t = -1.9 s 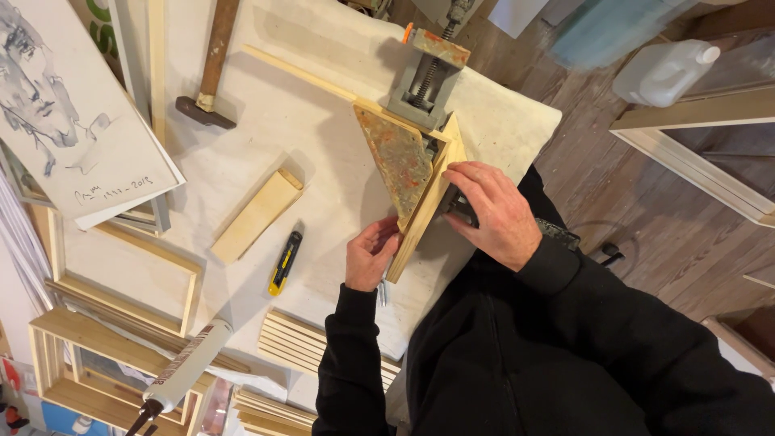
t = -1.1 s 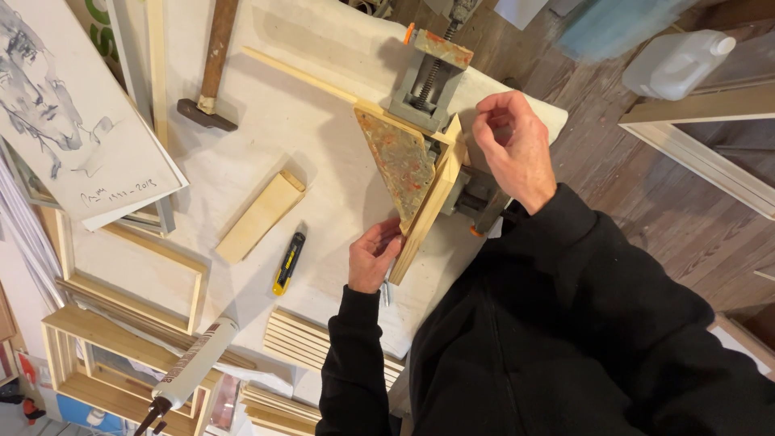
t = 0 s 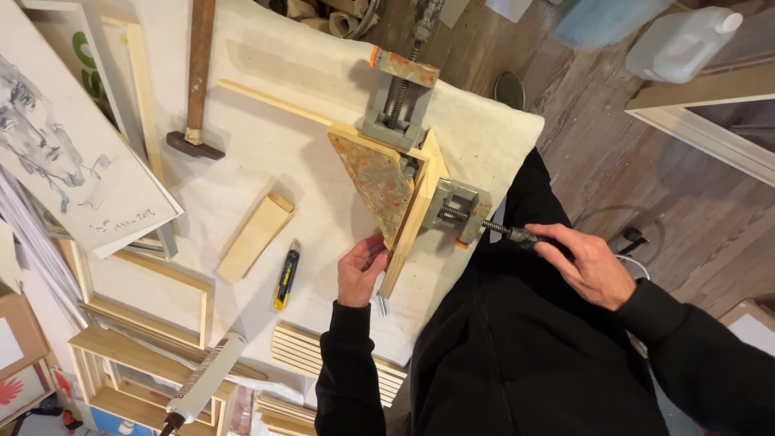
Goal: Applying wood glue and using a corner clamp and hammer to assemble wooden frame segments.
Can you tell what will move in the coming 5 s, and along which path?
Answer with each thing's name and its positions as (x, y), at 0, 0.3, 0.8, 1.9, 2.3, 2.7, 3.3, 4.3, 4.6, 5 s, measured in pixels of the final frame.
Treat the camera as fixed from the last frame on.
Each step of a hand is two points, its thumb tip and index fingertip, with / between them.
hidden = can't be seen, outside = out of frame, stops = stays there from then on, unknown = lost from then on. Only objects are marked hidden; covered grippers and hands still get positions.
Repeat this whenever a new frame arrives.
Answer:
short thin wooden frame strip: (401, 224) (401, 223) (400, 223) (392, 220) (391, 215) (418, 208) stops
metal corner clamp with screw handles: (418, 157) (419, 154) (412, 157) (412, 157) (412, 157) (412, 157) (412, 157) (464, 124) (460, 101) (455, 98)
left hand: (386, 254)/(384, 233) (384, 255)/(382, 232) (385, 255)/(381, 232) (379, 252)/(375, 230) (376, 248)/(372, 227) (385, 216)/(374, 193) (435, 147)/(435, 115) (563, 188)/(572, 209) (546, 173)/(563, 183) (535, 170)/(544, 181)
right hand: (540, 248)/(532, 227) (544, 237)/(526, 250) (507, 196)/(509, 170) (426, 168)/(420, 117) (492, 142)/(499, 119) (570, 167)/(560, 202) (605, 183)/(585, 201) (484, 18)/outside outside outside

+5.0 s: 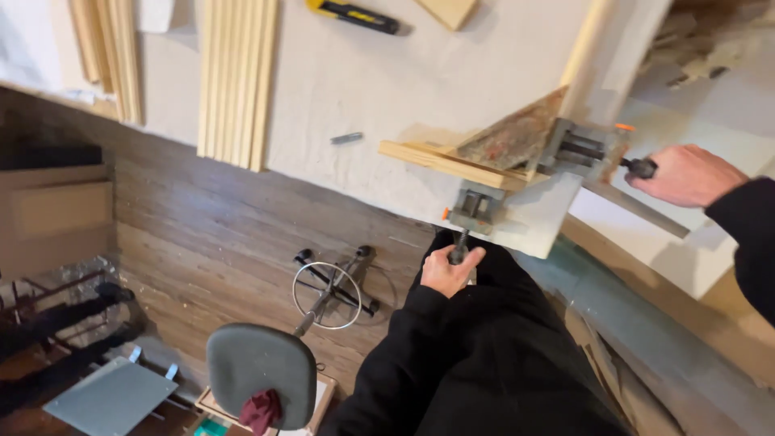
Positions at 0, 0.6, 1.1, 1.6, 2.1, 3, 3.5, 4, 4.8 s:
metal corner clamp with screw handles: (533, 170) (552, 144) stops
small strip of metal nails: (348, 138) (333, 134) (340, 233) (325, 254) (345, 263) (438, 193) hidden hidden hidden
left hand: (478, 253)/(462, 260) (349, 140)/(352, 130) (376, 228)/(389, 222) (377, 252)/(381, 248) (382, 264)/(388, 264) (474, 192)/(470, 174) (554, 180)/(554, 172) (525, 175)/(524, 167) (524, 174)/(525, 167)
right hand: (632, 189)/(653, 190) (557, 212)/(562, 193) (393, 247)/(384, 218) (388, 259)/(377, 242) (409, 265)/(407, 252) (541, 195)/(540, 186) (576, 173)/(574, 163) unknown

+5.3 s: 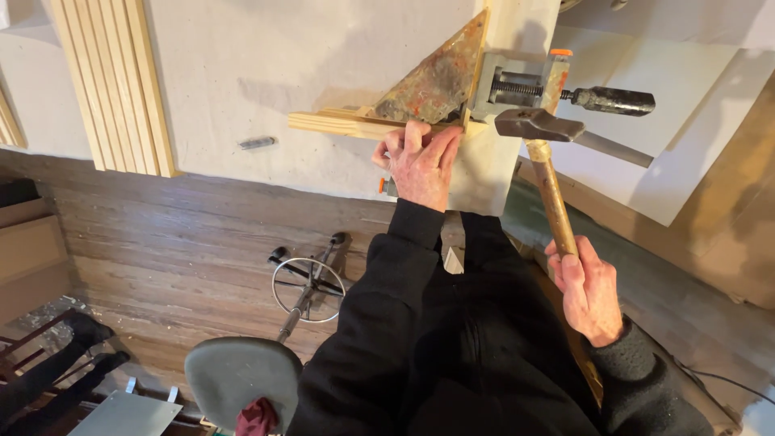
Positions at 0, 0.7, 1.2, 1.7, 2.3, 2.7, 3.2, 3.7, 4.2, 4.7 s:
wooden-handled hammer: (551, 188) (533, 190) (514, 191) (515, 190) (550, 201) (517, 189) (551, 188) (516, 192) (561, 187) (516, 185)
left hand: (459, 140)/(458, 134) (457, 139)/(456, 135) (455, 140)/(453, 133) (453, 139)/(451, 135) (464, 147)/(436, 71) stops
right hand: (568, 251)/(551, 249) (558, 249)/(549, 243) (541, 250)/(542, 235) (548, 251)/(544, 238) (561, 281)/(563, 265) (534, 254)/(549, 252) (540, 259)/(553, 254) (537, 252)/(554, 254) (543, 254)/(554, 250) (537, 243)/(553, 239)

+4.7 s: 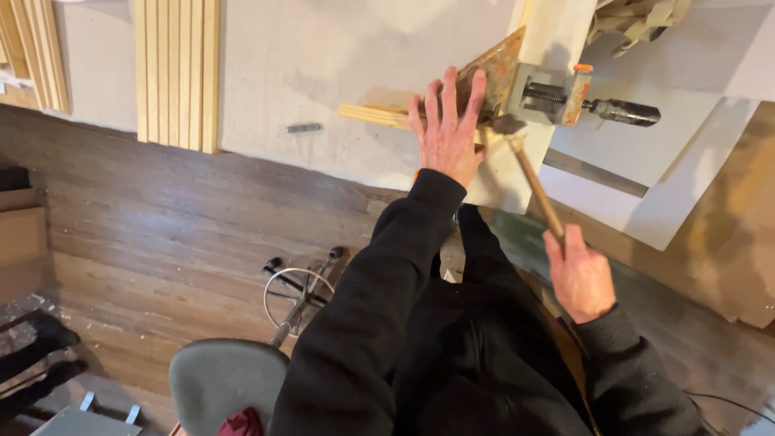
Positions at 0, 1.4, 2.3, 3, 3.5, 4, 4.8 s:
wooden-handled hammer: (535, 182) hidden hidden hidden hidden hidden outside
paint-stained triangular block: (498, 69) (498, 69) (498, 69) (498, 69) (490, 60) (457, 32) (445, 23)
long thin wooden frame strip: (528, 27) (528, 27) (528, 27) (528, 27) (528, 27) (528, 27) (524, 50)
short thin wooden frame strip: (428, 108) (428, 108) (428, 108) (428, 108) (428, 108) (428, 108) (363, 105)
metal corner clamp with screw handles: (516, 102) (504, 118) (512, 98) (526, 66) stops
left hand: (488, 145)/(479, 67) (437, 219)/(428, 234) (451, 232)/(432, 224) (423, 209)/(414, 205) (462, 127)/(442, 66) (456, 87)/(421, 24) (425, 117)/(427, 68)
right hand: (554, 235)/(568, 233) (598, 112)/(608, 138) (646, 88)/(625, 127) (635, 112)/(665, 74) (652, 98)/(672, 72) (558, 34)/(569, 24) outside

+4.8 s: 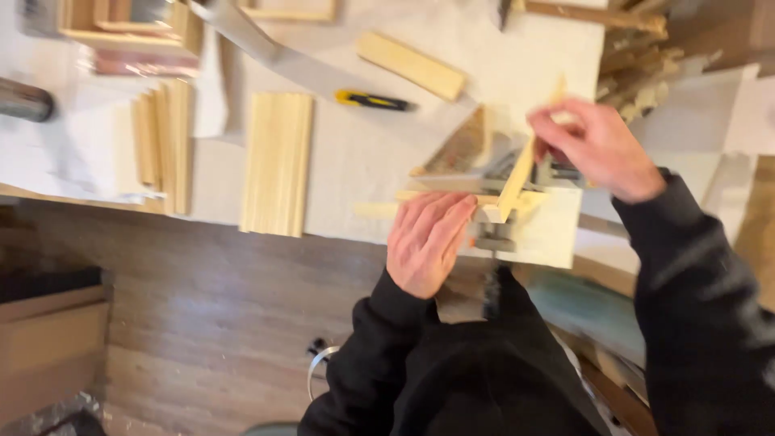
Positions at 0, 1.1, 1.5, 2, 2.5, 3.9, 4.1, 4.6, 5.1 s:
long thin wooden frame strip: (528, 155) (485, 294) (515, 354) outside (545, 382) hidden hidden hidden hidden
short thin wooden frame strip: (426, 211) (368, 310) (377, 324) (394, 334) (391, 325) hidden hidden hidden hidden
left hand: (469, 216)/(471, 190) (414, 321)/(400, 296) (428, 347)/(424, 323) (448, 374)/(455, 350) (443, 345)/(438, 316) (281, 227)/(269, 221) (279, 236)/(265, 221) (310, 235)/(307, 205) (347, 256)/(392, 231)
right hand: (537, 129)/(533, 124) (470, 289)/(469, 230) (502, 393)/(488, 284) outside/(509, 340) outside/(604, 344) (396, 254)/(399, 235) (394, 256)/(401, 229) (346, 291)/(358, 250) (365, 263)/(383, 231)

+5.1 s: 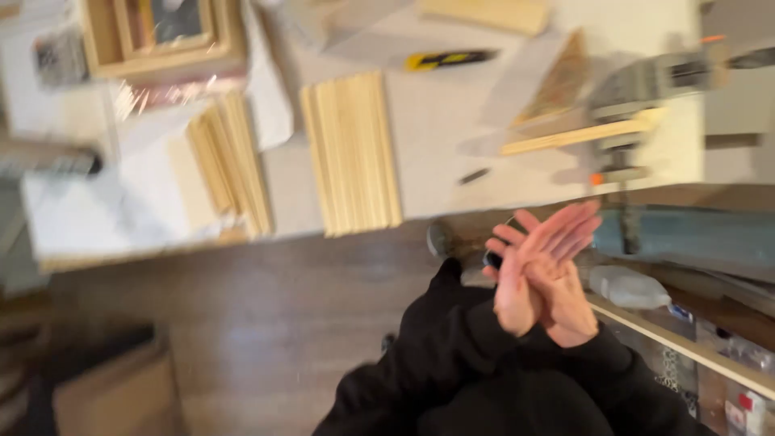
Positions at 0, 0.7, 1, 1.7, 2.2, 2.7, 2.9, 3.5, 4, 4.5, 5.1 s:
yellow and black utility knife: (449, 59) (449, 59) (450, 64) (705, 159) (717, 133) (699, 150) (695, 152) (713, 135) outside (717, 193) (589, 195)
left hand: (507, 253)/(538, 214) (453, 129)/(452, 96) (442, 76)/(454, 55) (669, 158)/(649, 109) (616, 144)/(632, 120) (610, 145)/(628, 122) (610, 145)/(629, 119) (605, 151)/(626, 124) (635, 143)/(643, 113) (618, 217)/(617, 219) (434, 353)/(456, 360)
right hand: (532, 255)/(521, 217) (625, 222)/(616, 220) (638, 203)/(653, 208) (675, 160)/(669, 118) (675, 124)/(682, 102) (669, 137)/(664, 113) (674, 141)/(667, 115) (674, 141)/(668, 119) (701, 140)/(693, 131) (666, 206)/(648, 201) (588, 183)/(580, 184)

